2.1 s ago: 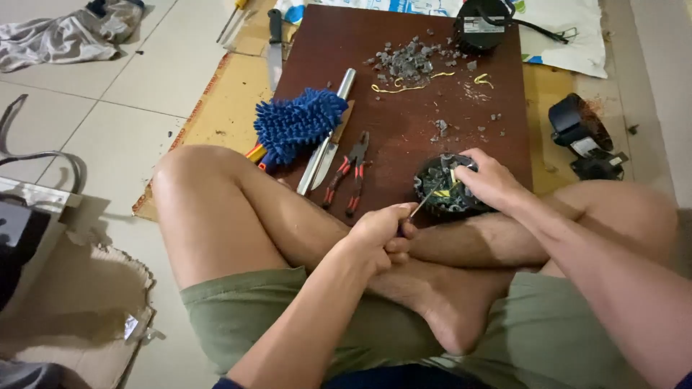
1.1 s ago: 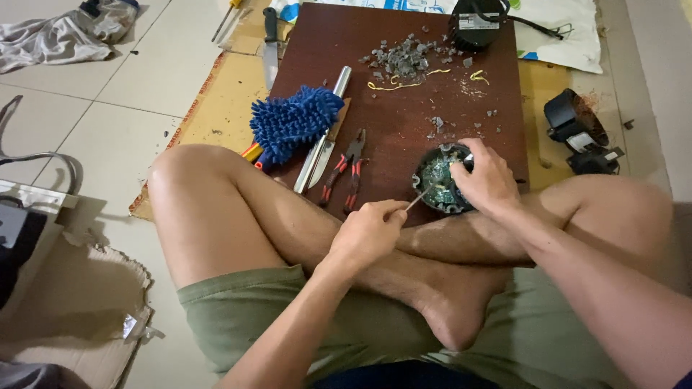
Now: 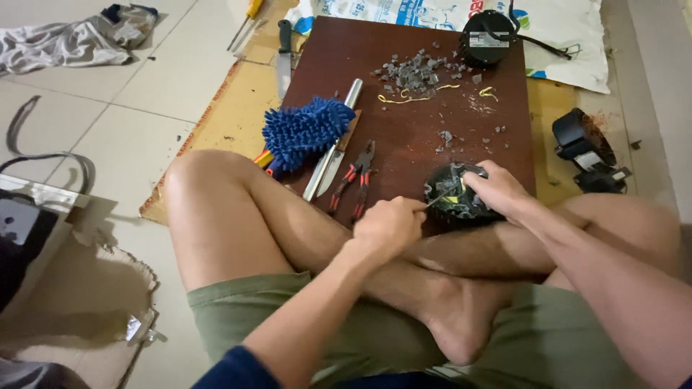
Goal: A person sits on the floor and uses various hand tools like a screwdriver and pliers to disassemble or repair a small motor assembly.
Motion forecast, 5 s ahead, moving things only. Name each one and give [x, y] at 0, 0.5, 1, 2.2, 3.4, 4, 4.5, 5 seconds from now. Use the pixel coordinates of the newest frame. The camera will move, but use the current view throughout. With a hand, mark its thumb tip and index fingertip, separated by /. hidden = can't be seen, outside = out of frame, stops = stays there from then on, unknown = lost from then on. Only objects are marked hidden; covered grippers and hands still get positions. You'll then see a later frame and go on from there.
round black motor housing with circuit board: [458, 196] [455, 194] [454, 192] [454, 187] [461, 191] [482, 184] stops
dark-handled screwdriver: [426, 205] [420, 204] [437, 227] [419, 219] [429, 215] [464, 215] [468, 219] [478, 224]
left hand: [419, 215]/[423, 212] [404, 223]/[407, 223] [418, 239]/[429, 244] [416, 225]/[421, 218] [423, 226]/[433, 226] [461, 246]/[461, 241] [462, 235]/[466, 228] [474, 255]/[483, 243]
right hand: [458, 180]/[467, 175] [457, 180]/[469, 173] [458, 179]/[472, 166] [449, 155]/[465, 166] [446, 151]/[442, 153] [480, 145]/[478, 159] [507, 149]/[509, 157] [498, 142]/[522, 162]

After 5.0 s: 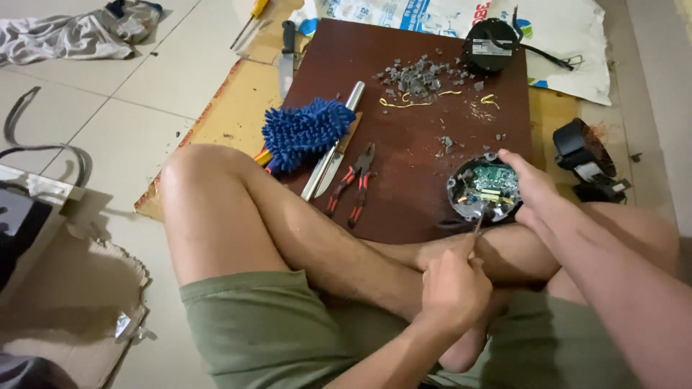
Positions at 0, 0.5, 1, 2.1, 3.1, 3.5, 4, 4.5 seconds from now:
round black motor housing with circuit board: [486, 191] [486, 188] [490, 187] [467, 209] [460, 201] [457, 202] stops
dark-handled screwdriver: [476, 232] [483, 230] [472, 217] hidden [438, 233] [437, 229] [442, 238] [428, 227]
left hand: [470, 264]/[480, 251] [485, 245]/[483, 229] [464, 243]/[471, 228] [430, 229]/[427, 232] [430, 254]/[438, 237] [418, 237]/[430, 228] [436, 248]/[440, 234] [412, 234]/[423, 225]
right hand: [498, 150]/[522, 171] [500, 149]/[526, 171] [518, 153]/[526, 176] [469, 166]/[473, 169] [485, 169]/[488, 170] [480, 169]/[480, 170] [475, 161]/[480, 162] [475, 164]/[479, 166]

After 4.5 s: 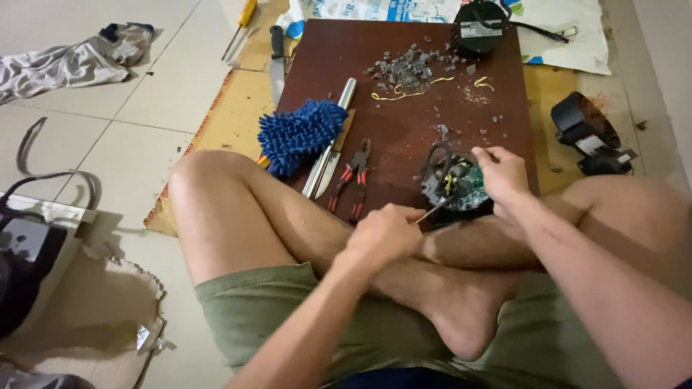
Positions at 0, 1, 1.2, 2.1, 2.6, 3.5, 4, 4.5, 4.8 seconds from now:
round black motor housing with circuit board: [456, 185] [445, 195] [443, 195] [473, 165] [474, 154] [465, 118] [459, 171] [448, 188] [442, 194]
dark-handled screwdriver: [423, 217] [393, 199] [389, 204] [374, 154] [366, 160] stops
red and black pliers: [354, 174] [354, 174] [354, 174] [354, 174] [362, 148] [297, 147] [388, 148] [404, 192] [396, 198]
left hand: [412, 225]/[423, 216] [384, 207]/[394, 202] [382, 206]/[392, 202] [371, 182]/[345, 164] [359, 165]/[335, 160] [347, 163]/[343, 156] [379, 172]/[383, 158] [402, 210]/[389, 184] [398, 220]/[380, 188]
right hand: [474, 150]/[479, 152] [442, 180]/[456, 162] [445, 175]/[455, 163] [482, 169]/[504, 165] [476, 144]/[490, 163] [484, 120]/[485, 102] [479, 159]/[487, 148] [458, 179]/[476, 164] [452, 174]/[476, 169]

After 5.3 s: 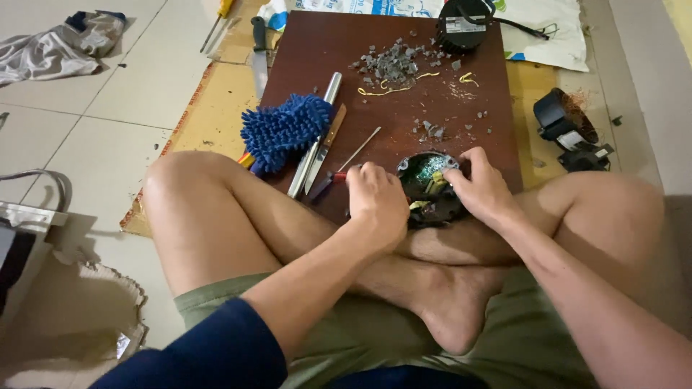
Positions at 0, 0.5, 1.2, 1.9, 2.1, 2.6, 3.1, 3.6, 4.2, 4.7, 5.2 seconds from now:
round black motor housing with circuit board: [431, 189] [429, 189] [451, 171] [443, 185] [451, 180] [467, 152] [428, 173] [424, 189] [425, 182] [416, 184] [425, 178]
red and black pliers: [378, 188] [405, 200] [404, 208] [418, 231] [427, 231] [386, 197] [356, 172] [354, 181] [353, 184] [345, 184] hidden
left hand: [396, 199]/[382, 177] [393, 197]/[382, 182] [430, 211]/[426, 215] [443, 219]/[443, 232] [442, 217]/[454, 230] [416, 185]/[408, 188] [380, 186]/[373, 158] [382, 193]/[379, 181] [391, 195]/[387, 187] [372, 177]/[362, 177] [394, 190]/[382, 198]
right hand: [440, 171]/[456, 160] [445, 153]/[451, 168] [489, 138]/[483, 161] [476, 140]/[473, 163] [482, 137]/[472, 161] [507, 128]/[504, 151] [452, 145]/[460, 161] [438, 149]/[453, 161] [408, 169]/[450, 161] [422, 185]/[432, 173] [440, 183]/[446, 157]

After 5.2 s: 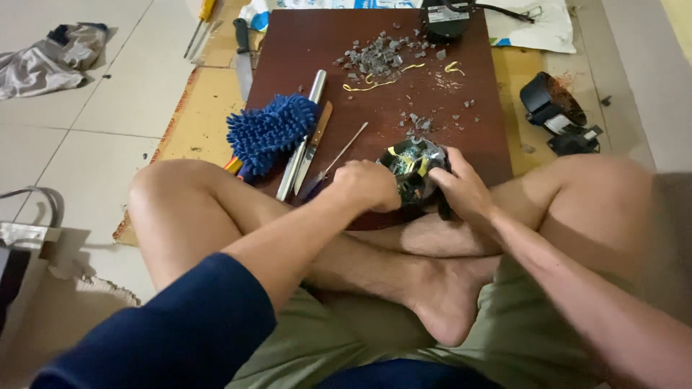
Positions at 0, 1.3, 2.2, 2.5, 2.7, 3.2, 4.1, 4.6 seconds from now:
round black motor housing with circuit board: [414, 173] [420, 176] [404, 186] [429, 169] [443, 145] [464, 138] stops
red and black pliers: hidden [340, 169] [359, 184] [362, 171] [365, 162] [369, 177] [332, 174] [332, 174]
small transformer coil component: hidden hidden [411, 194] [435, 171] [400, 147] [416, 177] [402, 187] [406, 192]
strip of yellow tape: hidden hidden hidden [437, 201] [410, 170] hidden hidden hidden
left hand: [383, 187]/[373, 195] [374, 173]/[368, 160] [361, 197]/[362, 184] [366, 179]/[372, 168] [346, 176]/[350, 164] [364, 188]/[370, 173] [407, 177]/[400, 184] [414, 191]/[413, 197]
right hand: [428, 178]/[434, 150] [430, 169]/[444, 142] [420, 175]/[423, 153] [444, 155]/[442, 142] [461, 143]/[467, 139] [417, 167]/[429, 170] [397, 198]/[411, 178] [420, 201]/[401, 164]

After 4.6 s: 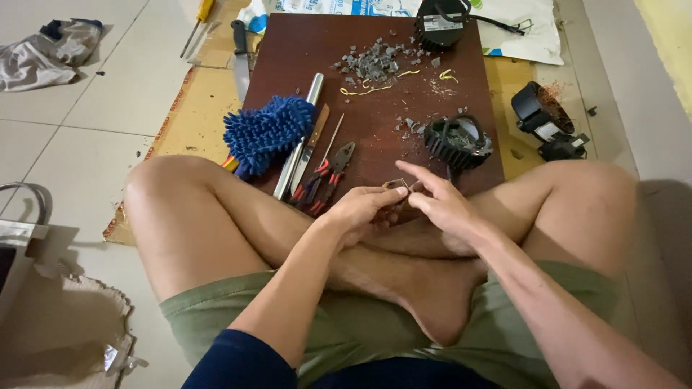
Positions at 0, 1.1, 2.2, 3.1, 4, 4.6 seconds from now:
small transformer coil component: [400, 193] [364, 176] [392, 191] [375, 180] [392, 190] [382, 195]
strip of yellow tape: hidden [398, 199] [374, 53] stops
left hand: [408, 192]/[406, 198] [357, 163]/[361, 179] [387, 185]/[392, 191] [370, 176]/[375, 182] [394, 192]/[389, 187] [388, 197]/[379, 196]
right hand: [413, 202]/[395, 166] [406, 204]/[409, 202] [409, 187]/[405, 190] [404, 164]/[405, 172] [390, 193]/[383, 193] [390, 196]/[378, 193]

